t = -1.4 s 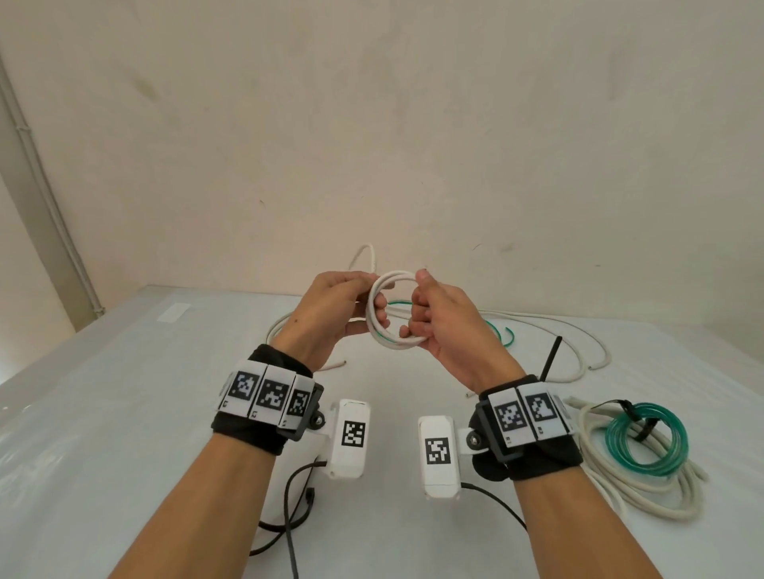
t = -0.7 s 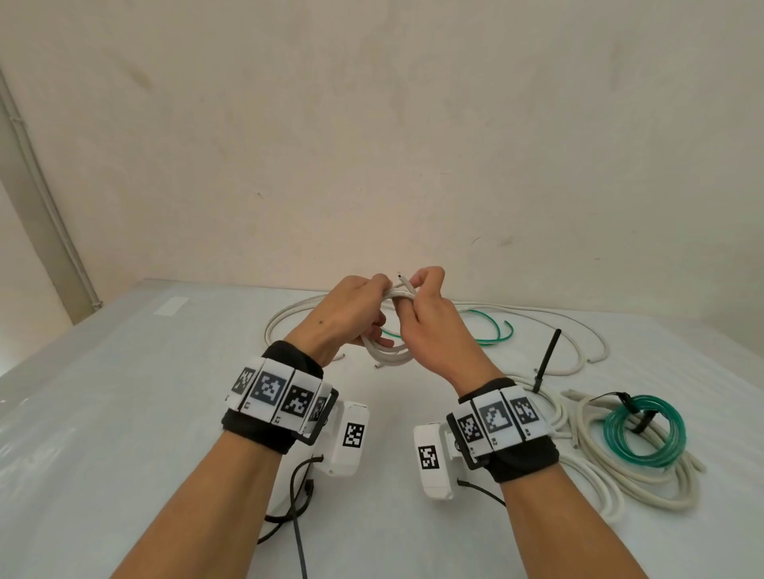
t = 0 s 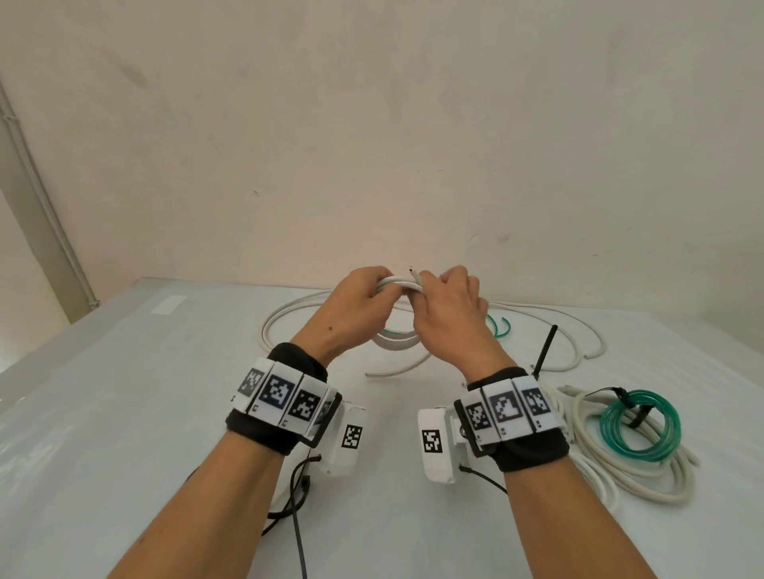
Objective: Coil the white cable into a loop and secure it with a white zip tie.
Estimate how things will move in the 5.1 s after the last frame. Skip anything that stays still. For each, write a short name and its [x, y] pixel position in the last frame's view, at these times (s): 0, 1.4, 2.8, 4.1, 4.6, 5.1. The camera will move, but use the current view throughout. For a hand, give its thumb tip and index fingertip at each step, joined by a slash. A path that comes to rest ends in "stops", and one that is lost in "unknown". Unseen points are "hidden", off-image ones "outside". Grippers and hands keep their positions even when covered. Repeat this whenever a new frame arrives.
white cable: [398, 313] [396, 292] [386, 323] [383, 330] [384, 308] [380, 324]
left hand: [392, 287]/[399, 299] [369, 280]/[389, 285] [388, 282]/[392, 290] [380, 274]/[382, 302] [357, 280]/[352, 285] [373, 276]/[375, 288]
right hand: [415, 288]/[417, 296] [427, 249]/[431, 283] [409, 275]/[401, 288] [390, 271]/[375, 310] [399, 267]/[396, 296] [384, 264]/[403, 301]

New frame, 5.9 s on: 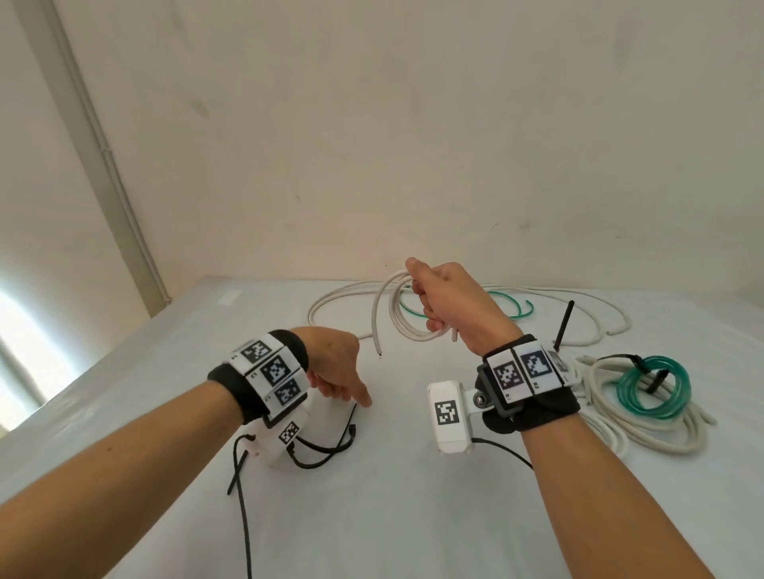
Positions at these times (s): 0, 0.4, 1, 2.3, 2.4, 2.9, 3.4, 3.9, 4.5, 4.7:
white cable: [407, 307] [413, 312] [420, 291] [419, 301] [417, 304] [417, 309] [422, 320] [427, 322] stops
white zip tie: hidden [347, 386] [406, 264] [410, 264] [410, 268] [420, 263] [420, 279] [430, 277] stops
left hand: [371, 398]/[345, 399] [364, 340]/[359, 350] [403, 231]/[398, 244] [401, 231]/[400, 241] [406, 237]/[400, 239] [418, 256]/[423, 259] [420, 262]/[425, 271] [416, 268]/[425, 278] [416, 264]/[429, 264] [422, 269]/[426, 264]
right hand: [410, 257]/[421, 290] [413, 263]/[424, 294] [429, 246]/[441, 288] [435, 255]/[424, 276] [431, 258]/[417, 273] [429, 261]/[415, 272] [431, 271]/[419, 285] [440, 275]/[429, 287] [439, 274]/[430, 287] [433, 274]/[423, 286]

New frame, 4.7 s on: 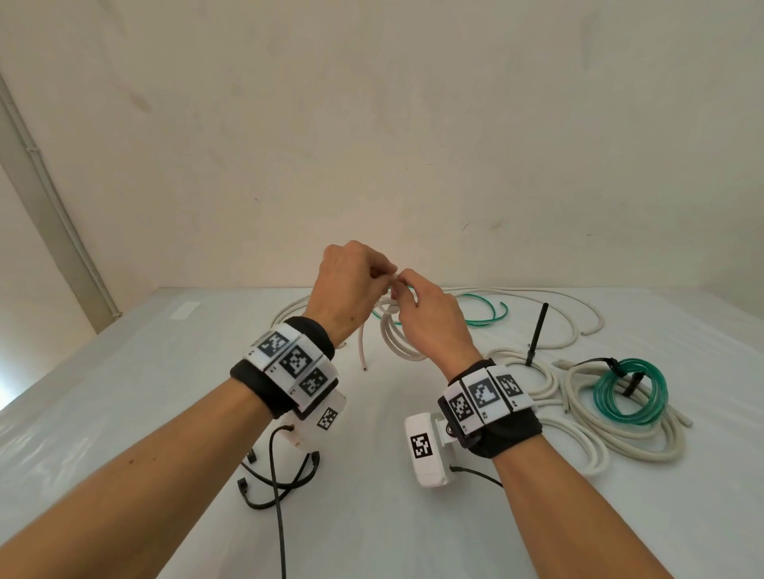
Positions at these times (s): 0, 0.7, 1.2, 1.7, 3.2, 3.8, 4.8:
white cable: [398, 331] [396, 331] [399, 324] [397, 331] [398, 349] [400, 331] [398, 331]
white zip tie: [395, 284] [386, 290] [393, 281] [391, 288] [396, 326] [400, 299] [402, 284]
left hand: [387, 276]/[392, 271] [393, 275]/[391, 278] [393, 273]/[396, 268] [392, 281]/[391, 274] [375, 223]/[373, 234] [408, 283]/[404, 302] [406, 266]/[399, 272]
right hand: [400, 281]/[390, 294] [400, 279]/[384, 288] [404, 273]/[393, 285] [403, 278]/[392, 294] [400, 297]/[389, 316] [408, 273]/[390, 290] [408, 277]/[400, 294]

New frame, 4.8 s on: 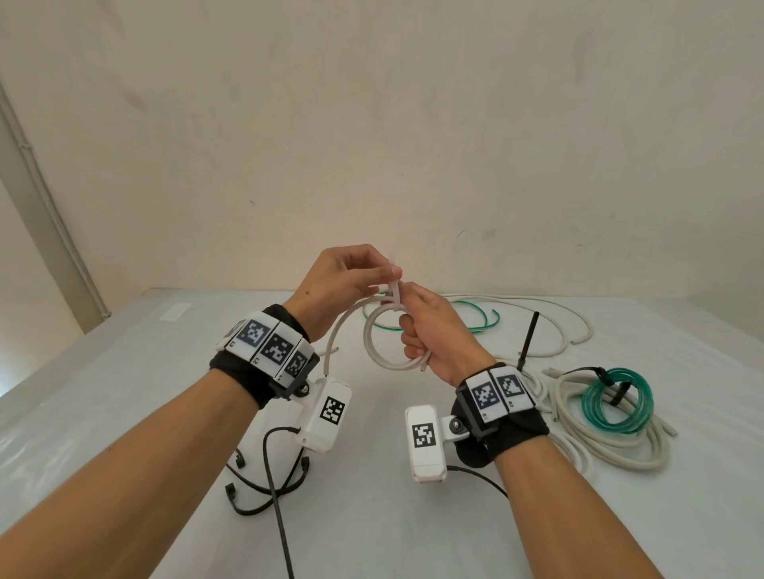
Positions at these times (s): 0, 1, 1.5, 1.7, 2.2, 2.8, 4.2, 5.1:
white cable: [390, 337] [401, 325] [394, 327] [392, 326] [388, 325] [384, 318] [389, 338] [404, 321]
white zip tie: [395, 290] [401, 274] [404, 266] [410, 266] [407, 256] [368, 260] [410, 261] [408, 264]
left hand: [400, 273]/[393, 278] [399, 242]/[400, 252] [394, 267]/[405, 283] [405, 270]/[415, 285] [397, 274]/[402, 285] [373, 272]/[382, 277] [392, 290]/[401, 296] [400, 305]/[409, 297]
right hand: [402, 283]/[394, 300] [410, 258]/[391, 287] [406, 260]/[388, 284] [416, 255]/[395, 287] [406, 267]/[383, 273] [405, 265]/[388, 287] [405, 258]/[393, 275] [414, 233]/[397, 253]

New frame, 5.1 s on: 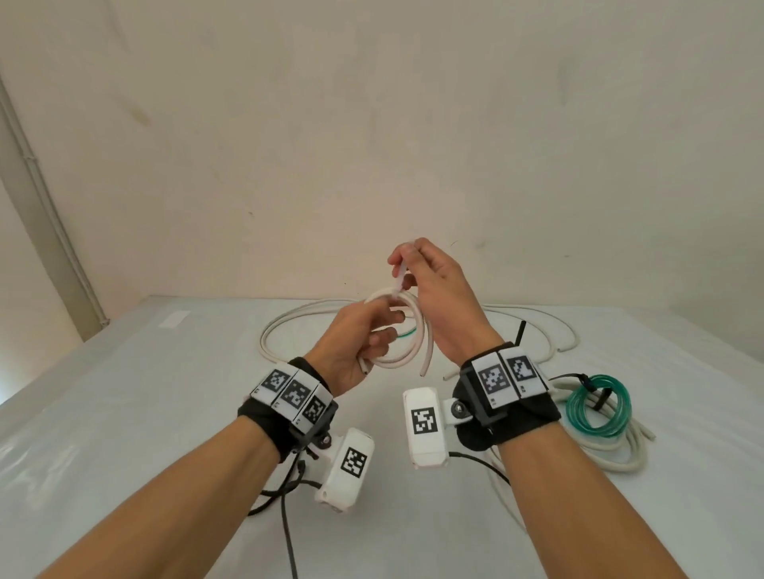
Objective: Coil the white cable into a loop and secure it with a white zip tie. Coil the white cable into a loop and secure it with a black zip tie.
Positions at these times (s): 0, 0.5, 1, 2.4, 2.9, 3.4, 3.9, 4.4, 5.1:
white cable: [396, 330] [403, 333] [413, 333] [415, 410] stops
white zip tie: [401, 276] [409, 282] [419, 271] [407, 386] stops
white cable: [298, 310] [298, 310] [298, 310] [392, 299] [394, 288] [366, 250] [433, 272] [418, 171] [355, 233]
left hand: [393, 315]/[402, 307] [405, 291]/[408, 291] [396, 291]/[406, 307] [378, 311]/[387, 309] [374, 296]/[374, 296] [330, 280]/[330, 275] [375, 295]/[355, 266] [430, 236]/[424, 269] [341, 214]/[350, 203]
right hand: [407, 247]/[390, 265] [411, 255]/[400, 273] [432, 328]/[425, 338] [432, 318]/[439, 325] [417, 304]/[429, 323] [476, 195]/[465, 205] [473, 147]/[447, 175] [451, 96]/[422, 106] [380, 215]/[370, 241]

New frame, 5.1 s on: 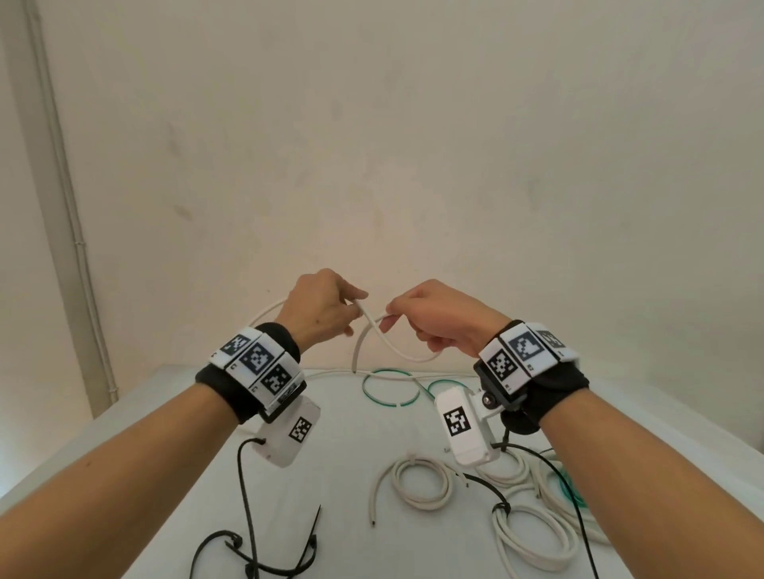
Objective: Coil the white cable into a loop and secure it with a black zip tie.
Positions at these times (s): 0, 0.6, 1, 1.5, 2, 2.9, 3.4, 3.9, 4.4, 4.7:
white cable: [384, 337] [376, 327] [371, 335] [357, 346] [361, 350] [370, 320] [380, 328] [383, 334] [388, 346] [378, 367]
left hand: [359, 306]/[366, 295] [366, 317]/[388, 321] [370, 306]/[383, 327] [360, 317]/[348, 330] [360, 309]/[352, 333] [352, 314]/[343, 315] [366, 319]/[366, 328] [373, 336]/[387, 370] [380, 344]/[386, 356] [374, 353]/[383, 366]
right hand: [394, 309]/[385, 330] [384, 304]/[391, 320] [389, 314]/[372, 292] [365, 319]/[386, 320] [378, 299]/[395, 313] [393, 294]/[386, 312] [406, 297]/[404, 320] [410, 305]/[405, 324] [418, 323]/[414, 343] [401, 336]/[400, 356]

